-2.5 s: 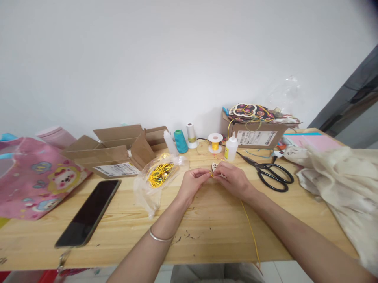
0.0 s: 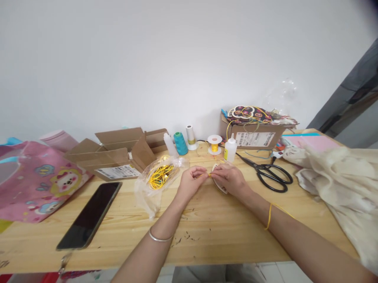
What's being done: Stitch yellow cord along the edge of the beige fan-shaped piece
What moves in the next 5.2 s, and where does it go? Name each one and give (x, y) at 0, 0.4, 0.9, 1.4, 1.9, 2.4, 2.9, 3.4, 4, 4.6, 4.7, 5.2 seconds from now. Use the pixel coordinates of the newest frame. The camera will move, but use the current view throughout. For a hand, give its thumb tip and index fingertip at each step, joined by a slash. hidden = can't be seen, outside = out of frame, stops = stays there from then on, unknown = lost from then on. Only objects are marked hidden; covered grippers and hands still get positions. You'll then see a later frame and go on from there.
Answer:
left hand: (209, 175)/(207, 171) (208, 173)/(209, 178) (210, 175)/(210, 176) (210, 174)/(210, 174) (211, 175)/(211, 175) (214, 177)/(213, 173) (214, 178)/(213, 174) (211, 175)/(212, 174) (212, 174)/(211, 176) stops
right hand: (212, 175)/(210, 177) (214, 172)/(211, 174) (216, 170)/(212, 172) (216, 170)/(212, 172) (219, 166)/(216, 169) stops

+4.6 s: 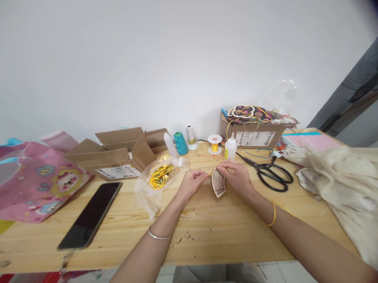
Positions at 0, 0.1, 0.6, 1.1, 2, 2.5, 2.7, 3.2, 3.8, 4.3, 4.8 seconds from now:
beige fan-shaped piece: (218, 183) (218, 183) (218, 181) (214, 179) (211, 174) stops
long yellow cord: (275, 213) (275, 213) (276, 214) (277, 212) (278, 213) (284, 217) (290, 210) (278, 229) (260, 218) (248, 219) (250, 220)
right hand: (219, 167)/(216, 169) (219, 167)/(216, 169) (220, 167)/(217, 168) (217, 169)/(214, 164) (223, 185)/(223, 186) (242, 199)/(239, 200) (252, 192)/(251, 193) (246, 196)/(237, 187) (267, 215)/(258, 204) (230, 181)/(227, 170) (234, 184)/(229, 174)

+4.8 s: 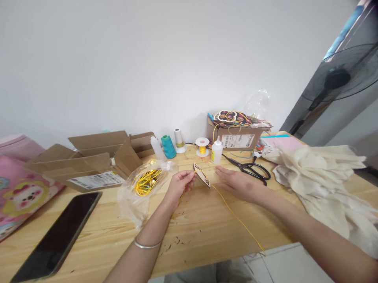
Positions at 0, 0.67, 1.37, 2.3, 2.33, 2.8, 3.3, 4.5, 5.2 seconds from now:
right hand: (222, 184)/(217, 175) (241, 181)/(241, 185) (238, 177)/(236, 176) (227, 157)/(227, 154) (225, 159)/(224, 156) (215, 173)/(214, 169) (261, 202)/(257, 201) (247, 188)/(239, 173) (262, 222)/(246, 205)

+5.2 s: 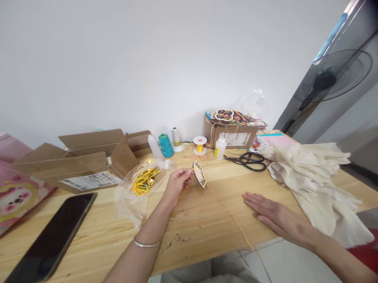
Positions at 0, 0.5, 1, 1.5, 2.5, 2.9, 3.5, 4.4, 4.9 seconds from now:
long yellow cord: (231, 215) (231, 214) (228, 213) (228, 211) (235, 216) (232, 215) (229, 213) (220, 212) (217, 218)
left hand: (192, 170)/(195, 173) (192, 171)/(195, 173) (191, 172)/(193, 176) (196, 175)/(198, 179) (200, 175)/(199, 183) (199, 175)/(200, 176) (199, 175)/(199, 174) (198, 175)/(196, 170) (198, 175)/(196, 171)
right hand: (259, 216)/(244, 200) (281, 176)/(276, 174) (207, 168)/(202, 164) (201, 173)/(202, 176) (202, 177)/(199, 180) (202, 174)/(202, 177) (202, 176)/(200, 178) (201, 176)/(200, 177) (203, 176)/(203, 179)

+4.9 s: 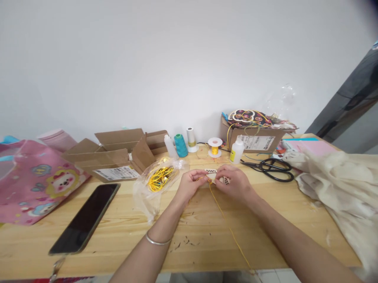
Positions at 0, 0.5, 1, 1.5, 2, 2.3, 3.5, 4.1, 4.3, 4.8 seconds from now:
long yellow cord: (229, 227) (261, 227) (247, 226) (247, 222) (247, 222) (247, 222) (248, 221) (247, 225) stops
left hand: (210, 178)/(209, 173) (210, 177)/(208, 174) (209, 178)/(208, 175) (209, 180)/(210, 185) (210, 178)/(210, 182) (211, 178)/(210, 180) (212, 178)/(211, 178) (213, 177)/(213, 176) stops
right hand: (216, 180)/(216, 183) (267, 157)/(260, 180) (212, 181)/(211, 183) (215, 173)/(213, 176) (216, 172)/(214, 176) (217, 171)/(216, 174) (221, 167)/(219, 170) (213, 174)/(210, 171) (214, 173)/(211, 172) (215, 172)/(215, 169)

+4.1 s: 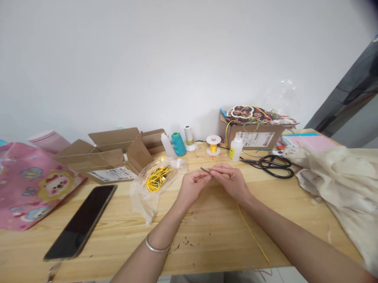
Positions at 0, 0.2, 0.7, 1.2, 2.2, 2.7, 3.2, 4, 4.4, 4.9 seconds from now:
beige fan-shaped piece: (210, 173) (210, 173) (214, 176) (216, 177) (209, 171) (213, 176) stops
right hand: (212, 172)/(208, 170) (213, 172)/(209, 171) (214, 171)/(214, 168) (215, 169)/(215, 166) (213, 173)/(209, 176) (215, 171)/(212, 174) stops

